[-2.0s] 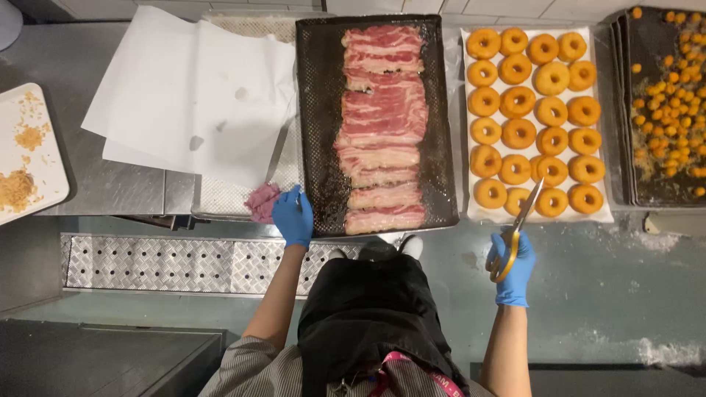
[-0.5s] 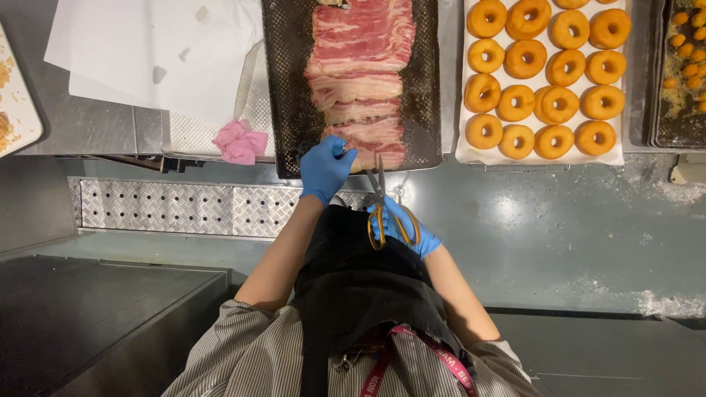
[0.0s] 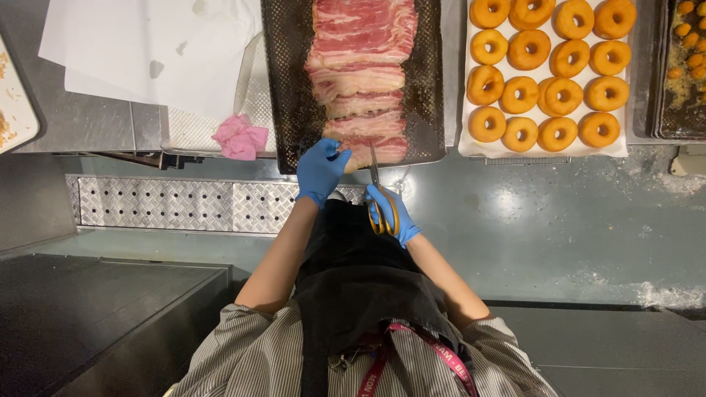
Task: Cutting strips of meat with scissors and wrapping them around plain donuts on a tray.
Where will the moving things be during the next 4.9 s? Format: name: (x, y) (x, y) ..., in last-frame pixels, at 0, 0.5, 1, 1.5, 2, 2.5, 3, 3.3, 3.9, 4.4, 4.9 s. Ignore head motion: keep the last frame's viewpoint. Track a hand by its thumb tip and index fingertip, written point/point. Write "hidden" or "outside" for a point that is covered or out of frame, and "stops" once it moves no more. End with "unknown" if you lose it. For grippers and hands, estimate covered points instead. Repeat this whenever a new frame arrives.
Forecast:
yellow-handled scissors: (376, 185) (376, 185) (406, 196) (388, 201) (360, 170) (363, 173) (359, 176) (363, 173) (425, 181) (414, 174) (381, 173)
bacon strip: (370, 156) (371, 158) (322, 163) (302, 174) stops
bacon strip: (365, 127) (365, 127) (365, 127) (358, 136) (347, 135) (347, 139) (344, 143) (348, 144) (348, 154) stops
bacon strip: (364, 105) (364, 105) (364, 105) (364, 105) (364, 105) (364, 105) (364, 105) (364, 105) (364, 105) (350, 120) (349, 112)
left hand: (349, 152)/(337, 149) (350, 154)/(338, 150) (317, 142)/(307, 137) (334, 139)/(326, 133) (338, 131)/(332, 127) (337, 134)/(332, 128) (330, 136)/(326, 132) (334, 140)/(331, 135) (324, 124)/(309, 120) (321, 117)/(306, 131) (334, 106)/(324, 113)
right hand: (370, 188)/(368, 199) (367, 186)/(367, 195) (395, 198)/(396, 208) (386, 202)/(376, 211) (366, 164)/(352, 181) (364, 167)/(356, 185) (360, 165)/(351, 187) (356, 166)/(356, 184) (424, 172)/(413, 190) (409, 171)/(404, 187) (388, 172)/(368, 189)

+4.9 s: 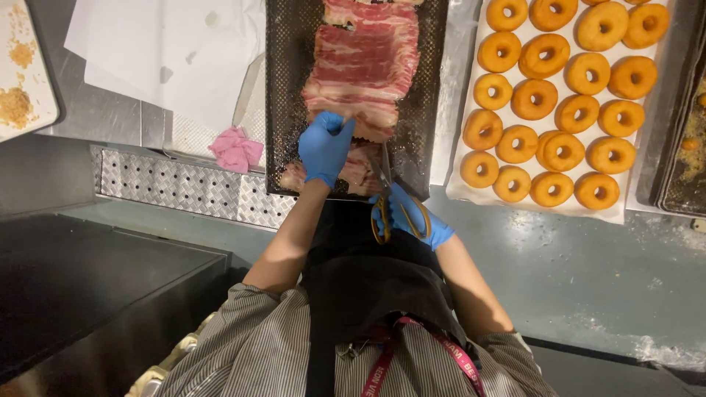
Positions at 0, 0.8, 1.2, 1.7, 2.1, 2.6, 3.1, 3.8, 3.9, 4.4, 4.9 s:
yellow-handled scissors: (388, 191) (389, 181) (429, 195) (427, 190) (418, 189) (379, 183) (373, 169) (380, 175) (380, 172) (418, 186) (448, 180)
bacon strip: (364, 129) (367, 130) (371, 157) stops
bacon strip: (359, 110) (359, 110) (359, 110) (362, 116) (366, 111) (392, 117) (391, 130) (389, 132) (391, 132) (377, 140) (370, 138)
bacon strip: (352, 95) (352, 95) (352, 95) (352, 95) (352, 95) (352, 95) (352, 95) (352, 95) (352, 95) (352, 95) (363, 112)
left hand: (352, 120)/(341, 125) (353, 135)/(342, 139) (337, 128)/(323, 128) (336, 121)/(320, 119) (366, 106)/(353, 111) (377, 117)/(366, 112) (373, 132)/(364, 126) (372, 138)/(363, 132) (373, 142)/(362, 134) (368, 145)/(362, 139) (333, 109)/(313, 97)
right hand: (395, 191)/(373, 204) (380, 177)/(377, 191) (424, 181)/(420, 195) (416, 189)/(415, 202) (414, 189)/(402, 198) (393, 174)/(358, 190) (385, 161)/(354, 174) (389, 170)/(363, 183) (390, 166)/(364, 178) (416, 172)/(406, 182) (443, 178)/(430, 185)

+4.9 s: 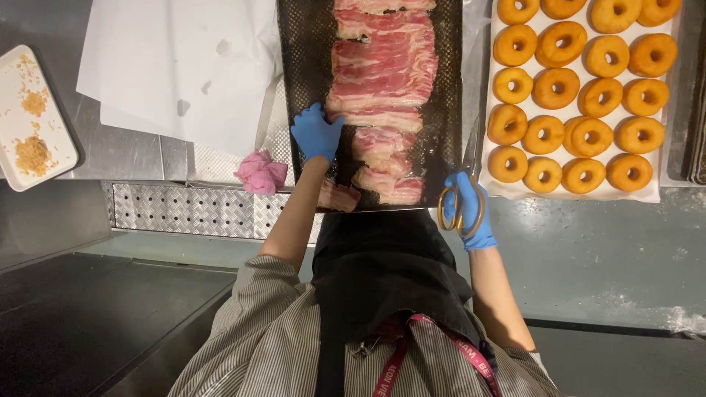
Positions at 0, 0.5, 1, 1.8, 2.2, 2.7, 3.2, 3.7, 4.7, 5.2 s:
yellow-handled scissors: (467, 176) (440, 185) (383, 168) (403, 182) (439, 186) (446, 186) (434, 200) (377, 184) (394, 182) (448, 188)
bacon strip: (375, 118) (382, 114) (393, 111) (376, 114) (357, 126) (340, 131) (358, 122) (377, 107) (379, 127) (382, 122)
left hand: (342, 118)/(322, 108) (359, 110)/(349, 107) (381, 116)/(370, 111) (366, 119)/(353, 112) (324, 135)/(312, 129) (393, 105)/(388, 100) (371, 100)/(365, 95) (380, 99)/(367, 91) (372, 134)/(365, 129) (342, 102)/(327, 99)
right hand: (461, 175)/(448, 183) (445, 184)/(424, 191) (392, 164)/(366, 173) (398, 178)/(389, 191) (438, 181)/(422, 190) (447, 184)/(426, 192) (430, 200)/(414, 205) (379, 188)/(358, 189) (383, 182)/(379, 189) (436, 182)/(434, 190)

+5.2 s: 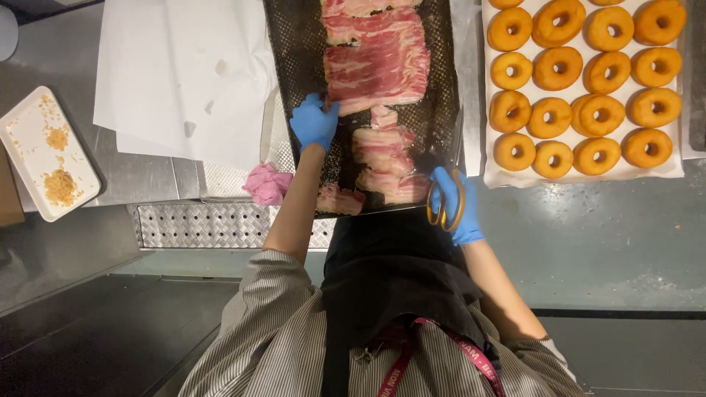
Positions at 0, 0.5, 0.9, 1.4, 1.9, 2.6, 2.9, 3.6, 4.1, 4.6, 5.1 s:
yellow-handled scissors: (450, 176) (448, 176) (446, 179) (414, 176) (380, 167) (399, 189) (403, 186) (397, 179) (406, 177) (407, 184) (410, 186)
bacon strip: (374, 97) (369, 96) (365, 97) (379, 89) (392, 103) (358, 132) (349, 132) (355, 126) (345, 133) (342, 134) (336, 135)
left hand: (337, 103)/(322, 102) (335, 109)/(323, 108) (327, 109)/(316, 108) (358, 76)/(352, 75) (367, 101)/(363, 96) (321, 162)/(310, 154) (327, 166)/(319, 165) (350, 158)/(345, 146) (326, 166)/(304, 164) (322, 164)/(310, 171) (308, 153)/(306, 152)
right hand: (437, 172)/(436, 179) (433, 176)/(431, 182) (432, 178)/(430, 184) (423, 169)/(395, 183) (388, 155)/(360, 174) (394, 185)/(388, 201) (393, 189)/(397, 200) (388, 181)/(393, 192) (399, 180)/(403, 196) (404, 186)/(402, 199) (408, 188)/(401, 200)

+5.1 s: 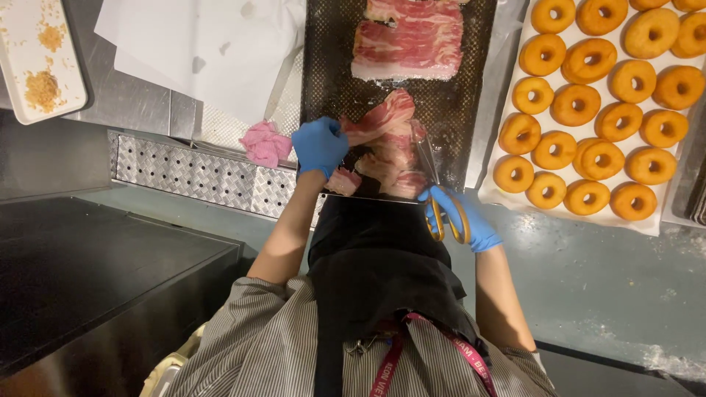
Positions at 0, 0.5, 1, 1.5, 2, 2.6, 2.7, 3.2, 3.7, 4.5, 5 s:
yellow-handled scissors: (436, 189) (381, 175) (374, 162) (372, 160) (416, 172) (469, 189) (470, 189) (468, 190) (467, 190) stops
bacon strip: (379, 119) (436, 109) (446, 109) (467, 109) (473, 114) (420, 119) stops
bacon strip: (405, 65) (405, 65) (405, 65) (405, 65) (405, 65) (405, 65) (405, 65) (428, 71) (429, 76) (420, 76) (419, 71)
left hand: (340, 131)/(338, 129) (347, 117)/(343, 112) (345, 126)/(340, 120) (344, 133)/(341, 125) (377, 132)/(374, 123) (365, 127)/(352, 113) (369, 99)/(354, 89) (383, 70)/(376, 71) (377, 77)/(366, 66) (377, 88)/(364, 82) (378, 82)/(365, 70)
right hand: (435, 191)/(423, 201) (388, 170)/(368, 184) (376, 157)/(361, 175) (369, 156)/(358, 173) (406, 169)/(402, 172) (465, 185)/(453, 196) (466, 185)/(453, 196) (464, 188)/(453, 197) (461, 187)/(448, 197) (458, 190)/(447, 198) (456, 190)/(446, 199)

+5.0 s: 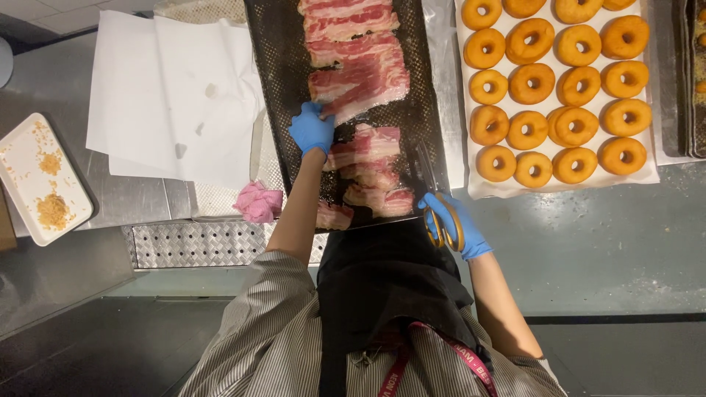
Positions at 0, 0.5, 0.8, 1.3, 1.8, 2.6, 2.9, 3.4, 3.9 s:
yellow-handled scissors: (435, 196) (430, 196) (431, 198) (426, 201) (372, 201) (360, 186) (362, 188) (398, 186) (441, 190)
bacon strip: (363, 97) (364, 91) (360, 94) (366, 85) (360, 120) (357, 147) (354, 149) (363, 151) (374, 141)
left hand: (333, 115)/(318, 108) (337, 93)/(328, 87) (325, 100)/(315, 98) (340, 82)/(335, 76) (344, 112)/(335, 105) (342, 155)/(336, 146) (339, 160)/(332, 151) (351, 161)/(344, 149) (331, 88)/(313, 87)
right hand: (427, 197)/(422, 207) (422, 195)/(417, 206) (424, 200)/(417, 210) (420, 203)/(408, 210) (378, 207)/(354, 218) (364, 187)/(340, 193) (361, 189)/(347, 201) (388, 182)/(383, 194) (429, 187)/(425, 196)

